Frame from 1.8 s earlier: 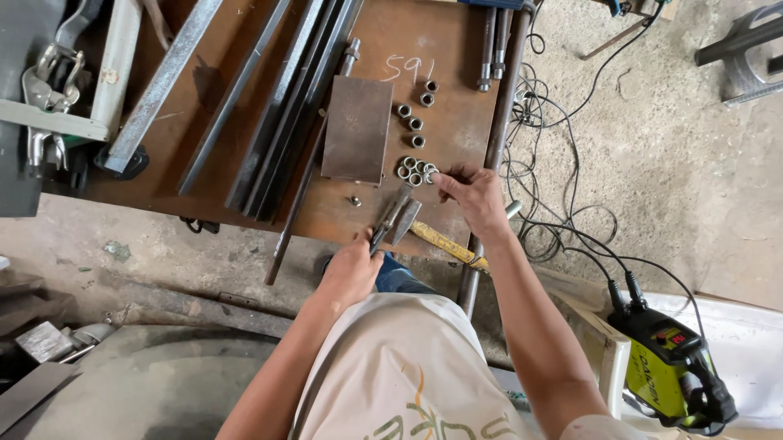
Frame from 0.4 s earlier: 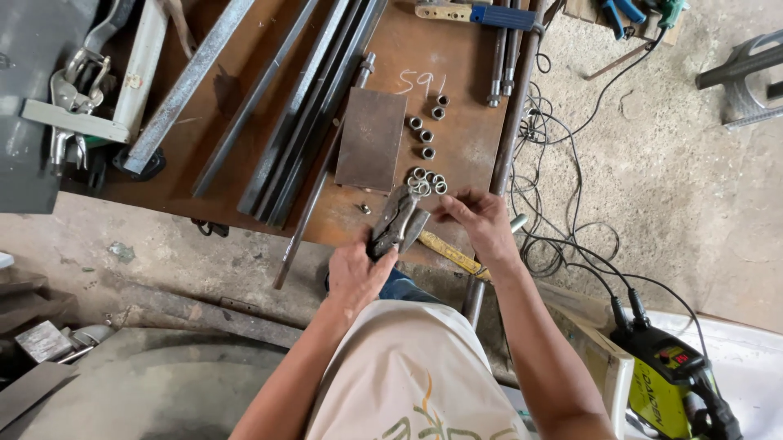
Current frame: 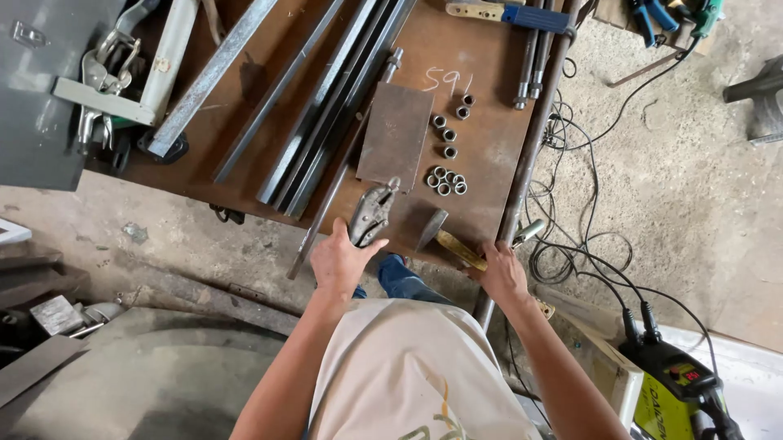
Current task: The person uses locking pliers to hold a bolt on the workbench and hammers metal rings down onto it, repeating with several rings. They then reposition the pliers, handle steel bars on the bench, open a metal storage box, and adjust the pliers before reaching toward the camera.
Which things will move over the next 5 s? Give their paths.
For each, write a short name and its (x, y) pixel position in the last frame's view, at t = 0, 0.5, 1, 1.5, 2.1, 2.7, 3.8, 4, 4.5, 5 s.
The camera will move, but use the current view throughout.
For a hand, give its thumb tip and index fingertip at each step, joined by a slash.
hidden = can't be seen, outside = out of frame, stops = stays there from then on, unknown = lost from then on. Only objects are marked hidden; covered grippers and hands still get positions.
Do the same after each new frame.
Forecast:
locking pliers: (369, 218) (368, 204) (370, 206) (366, 207) (373, 216) (394, 207) (401, 207) (400, 210) (425, 237) (440, 238)
yellow-handled hammer: (455, 247) (451, 217) (466, 207) (457, 217) (423, 196) (456, 255) (495, 276) stops
small metal ring: (394, 185) (394, 178) (401, 181) (395, 182) (392, 180) (403, 167) (388, 152) (391, 157) (390, 162) (387, 171)
left hand: (385, 242)/(345, 236) (365, 227)/(348, 215) (363, 224)/(349, 218) (362, 226)/(350, 218) (382, 249)/(372, 249) (420, 216)/(415, 231) (426, 198)/(419, 215) (425, 211)/(418, 226) (417, 216)/(404, 236) (387, 181)/(381, 163)
right hand: (468, 273)/(485, 248) (457, 243)/(467, 249) (463, 232)/(470, 231) (444, 224)/(459, 225) (427, 212)/(442, 218) (445, 252)/(452, 240) (419, 283)/(418, 290) (465, 211)/(422, 229) (439, 250)/(404, 245) (435, 256)/(433, 228)

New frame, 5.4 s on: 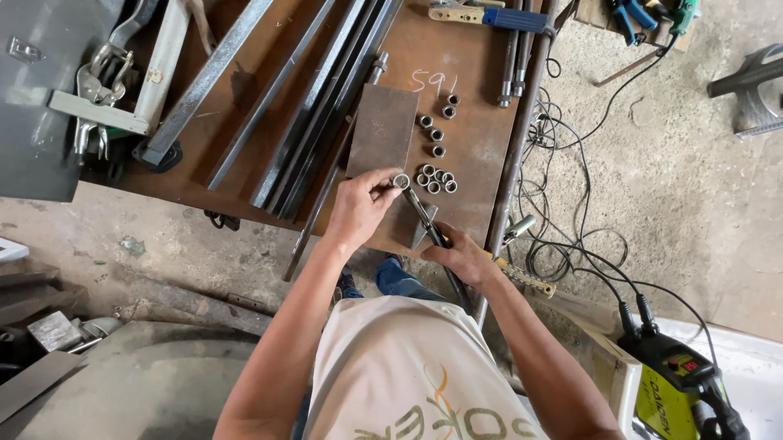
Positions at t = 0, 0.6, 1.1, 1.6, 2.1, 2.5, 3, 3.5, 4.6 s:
locking pliers: (433, 232) (433, 231) (434, 238) (431, 243) (432, 243) (430, 243) (431, 242) (441, 210) (393, 208)
small metal ring: (401, 181) (400, 180) (401, 184) (403, 187) (405, 190) (405, 193) (404, 195) (437, 159) (420, 163)
left hand: (397, 191)/(399, 172) (395, 191)/(402, 170) (401, 201)/(407, 168) (399, 202)/(410, 176) (400, 207)/(412, 178) (401, 209)/(413, 181) (399, 211)/(412, 183) (427, 278)/(425, 233) (405, 234)/(391, 215)
right hand: (426, 254)/(425, 228) (426, 252)/(419, 230) (427, 257)/(422, 256) (427, 265)/(427, 273) (425, 267)/(408, 255) (428, 269)/(423, 269) (427, 267)/(424, 267) (419, 234)/(427, 246) (410, 233)/(412, 203)

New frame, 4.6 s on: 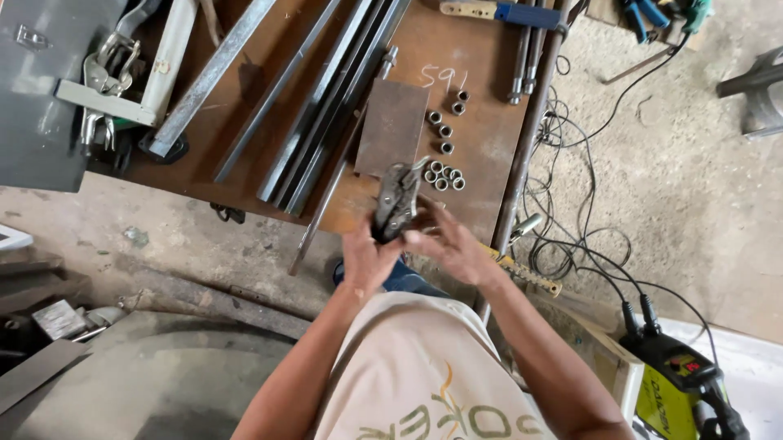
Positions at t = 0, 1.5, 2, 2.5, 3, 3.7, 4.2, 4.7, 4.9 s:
locking pliers: (394, 208) (375, 205) (375, 208) (385, 213) (376, 211) (381, 210) (378, 214) (382, 211) (385, 212)
yellow-handled hammer: (487, 253) (440, 182) (436, 175) (421, 188) (427, 190) (426, 193) (432, 186) (418, 186) (410, 186)
small metal ring: (421, 163) (397, 168) (391, 173) (391, 178) (385, 179) (394, 179) (384, 174) stops
left hand: (406, 235)/(392, 215) (388, 224)/(359, 219) (391, 231)/(380, 234) (414, 227)/(396, 240) (384, 225)/(372, 226) (388, 213)/(374, 227) (407, 229)/(394, 230) (412, 208)/(391, 199) (412, 210)/(404, 216)
right hand: (411, 234)/(413, 204) (444, 202)/(457, 211) (439, 194)/(448, 206) (430, 205)/(442, 220) (434, 210)/(450, 225) (435, 207)/(443, 207) (437, 200)/(447, 218) (427, 208)/(444, 215) (419, 203)/(439, 211)

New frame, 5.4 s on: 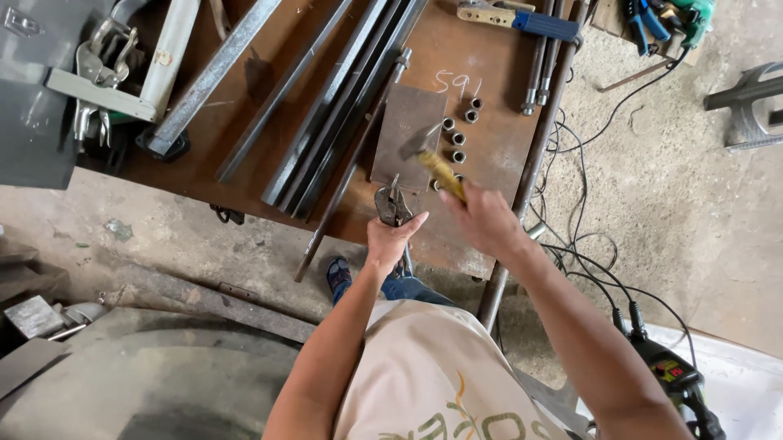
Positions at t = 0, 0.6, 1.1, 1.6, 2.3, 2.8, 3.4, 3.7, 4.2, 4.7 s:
locking pliers: (394, 214) (392, 213) (389, 213) (386, 215) (407, 198) (463, 205) (443, 208) (443, 212) (443, 215) (450, 223)
yellow-handled hammer: (444, 175) (439, 182) (448, 162) (433, 180) (472, 239) (498, 235) stops
small metal ring: (395, 180) (394, 180) (391, 181) (386, 186) (399, 150) (456, 152) (430, 170) (433, 172) (439, 173) (454, 179)
left hand: (423, 216)/(411, 228) (422, 217)/(407, 231) (419, 217)/(406, 227) (417, 219)/(406, 228) (438, 203)/(425, 199) (465, 185)/(458, 217) (467, 196)/(446, 218) (472, 201)/(457, 207) (471, 213)/(459, 217) (451, 216)/(441, 241)
right hand: (443, 201)/(462, 210) (447, 189)/(456, 201) (445, 188)/(454, 196) (433, 197)/(453, 211) (461, 243)/(475, 236) (474, 246)/(457, 268) (462, 234)/(452, 259) (460, 233)/(462, 264) (458, 239)/(447, 248) (462, 239)/(445, 254)

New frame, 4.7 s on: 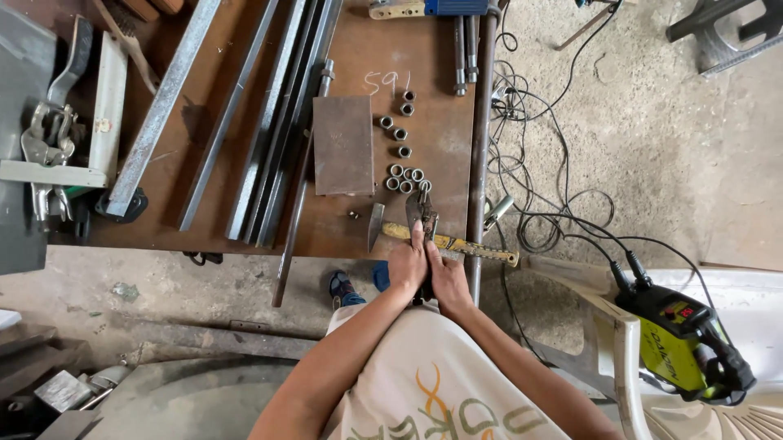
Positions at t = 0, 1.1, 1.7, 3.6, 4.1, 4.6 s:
locking pliers: (422, 232) (410, 227) (344, 222) hidden hidden (406, 205)
small metal ring: (425, 186) (531, 186) stops
rectangular rusty steel plate: (344, 145) (344, 145) (344, 145) (457, 143) (478, 144) (478, 144)
left hand: (421, 226)/(421, 250) (403, 226)/(417, 253) (374, 236)/(366, 244) unknown
right hand: (434, 246)/(422, 265) (422, 249)/(420, 260) (396, 179)/(407, 187) (431, 133)/(430, 153) (427, 202)/(430, 209) (453, 275)/(450, 266)

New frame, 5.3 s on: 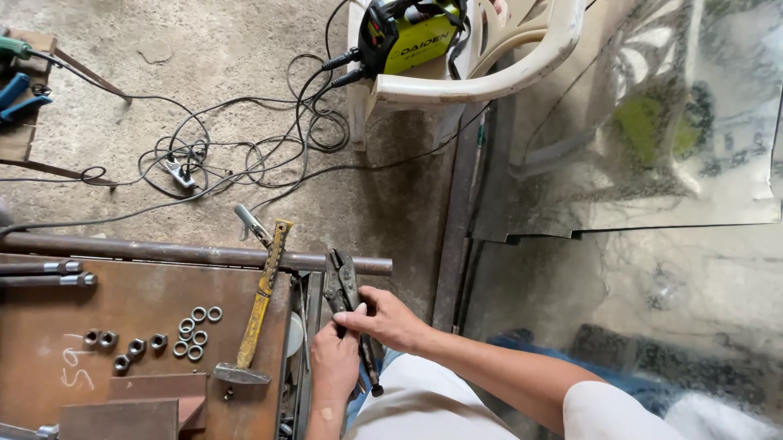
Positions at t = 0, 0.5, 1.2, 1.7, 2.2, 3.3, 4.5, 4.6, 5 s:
locking pliers: (346, 306) (335, 319) (230, 362) (212, 379) (237, 365) (352, 334) (366, 283) (353, 279) (333, 281)
left hand: (360, 311)/(355, 320) (353, 326)/(357, 332) (251, 353)/(260, 334) (232, 368)/(238, 345) (262, 358)/(266, 340) (374, 348)/(370, 319) (389, 297)/(388, 268) (378, 299)/(375, 268) (348, 299)/(353, 271)
right hand: (339, 318)/(343, 310) (328, 334)/(339, 317) (326, 378)/(330, 356) (321, 369)/(325, 356) (337, 363)/(345, 368) (394, 419)/(397, 395) (441, 308)/(436, 320) (433, 299)/(433, 318) (414, 304)/(409, 317)

